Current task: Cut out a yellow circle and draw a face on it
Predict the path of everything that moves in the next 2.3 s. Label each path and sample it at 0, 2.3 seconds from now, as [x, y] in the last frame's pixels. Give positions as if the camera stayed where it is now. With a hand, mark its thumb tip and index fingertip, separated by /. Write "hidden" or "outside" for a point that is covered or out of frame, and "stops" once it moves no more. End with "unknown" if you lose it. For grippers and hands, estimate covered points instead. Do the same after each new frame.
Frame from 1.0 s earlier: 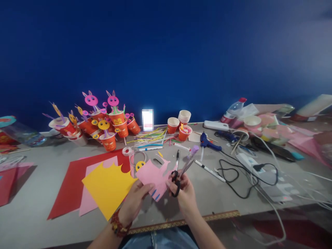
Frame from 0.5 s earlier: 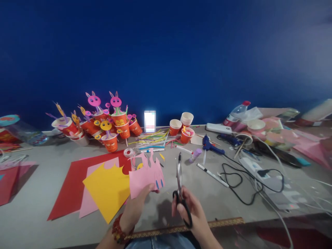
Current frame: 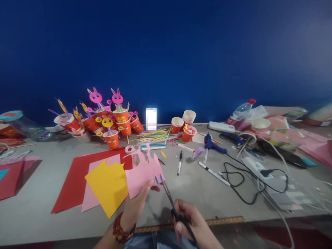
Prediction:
left hand: [151, 179]/[158, 184] [156, 184]/[160, 196]
right hand: [176, 226]/[180, 217] [172, 218]/[174, 214]

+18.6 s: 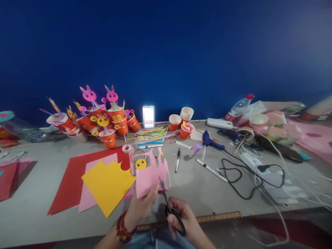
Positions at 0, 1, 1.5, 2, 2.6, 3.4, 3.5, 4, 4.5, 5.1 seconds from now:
black-handled scissors: [169, 205] [168, 203] [168, 201] stops
left hand: [156, 192]/[156, 188] [161, 185]/[163, 188] [162, 184]/[164, 188] [164, 187]/[163, 188] [163, 187]/[164, 188] [162, 187]/[163, 188] [162, 186]/[164, 188] [163, 186]/[164, 187] [162, 186]/[161, 186] [155, 185]/[157, 189]
right hand: [168, 218]/[171, 216] [170, 218]/[170, 214] [169, 215]/[170, 213] [170, 215]/[162, 206] [169, 214]/[161, 206] [168, 212]/[162, 209] [168, 212]/[163, 209] [168, 211]/[163, 208] [166, 210]/[167, 210] [166, 210]/[171, 210]

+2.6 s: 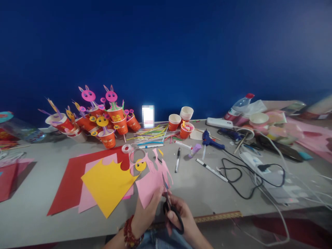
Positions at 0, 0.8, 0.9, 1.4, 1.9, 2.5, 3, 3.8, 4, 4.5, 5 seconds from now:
pink paper sheet with cut-outs: [152, 181] [152, 180] [152, 180] [152, 180] [152, 179] [153, 178] [155, 180] [157, 181] [157, 181] [156, 180] [149, 173]
left hand: [162, 188]/[164, 189] [162, 187]/[163, 188] [162, 187]/[164, 188] [162, 186]/[163, 187] [162, 186]/[161, 187] [155, 186]/[157, 189] [157, 189]/[160, 187] [160, 189]/[162, 188] [160, 190]/[162, 188] [160, 188]/[162, 187] [152, 181]/[155, 183]
right hand: [169, 214]/[161, 207] [167, 213]/[162, 209] [168, 212]/[163, 209] [167, 211]/[162, 208] [166, 211]/[167, 210] [166, 210]/[170, 211] [168, 211]/[169, 209] [168, 210]/[170, 210] [168, 209]/[169, 209] [166, 206]/[168, 208] [164, 207]/[168, 208]

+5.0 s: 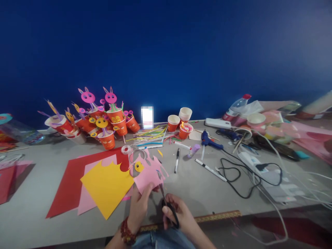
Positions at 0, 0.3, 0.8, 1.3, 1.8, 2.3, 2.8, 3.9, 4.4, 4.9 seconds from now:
black-handled scissors: [164, 201] [182, 187] [186, 186] [184, 188] [169, 181] [163, 177] [163, 179] [162, 178] [174, 167] hidden
pink paper sheet with cut-outs: [149, 174] [146, 164] [169, 151] stops
small pink and blue paper ear: hidden [162, 183] [162, 183] [158, 177] [154, 172] [154, 175] [154, 176] [153, 175] [147, 163] [138, 162]
left hand: [152, 181]/[155, 184] [148, 171]/[151, 179] [162, 167]/[160, 164] [163, 180]/[164, 181] [156, 169]/[154, 171] [156, 169]/[153, 172] [155, 171]/[152, 173] [155, 171]/[151, 173] [149, 162]/[147, 166] [137, 157]/[137, 162]
right hand: [164, 207]/[168, 208] [178, 192]/[185, 197] [179, 190]/[187, 196] [177, 193]/[186, 198] [168, 186]/[171, 187] [163, 182]/[165, 184] [163, 184]/[168, 185] [162, 185]/[169, 184] [172, 174]/[175, 176] unknown

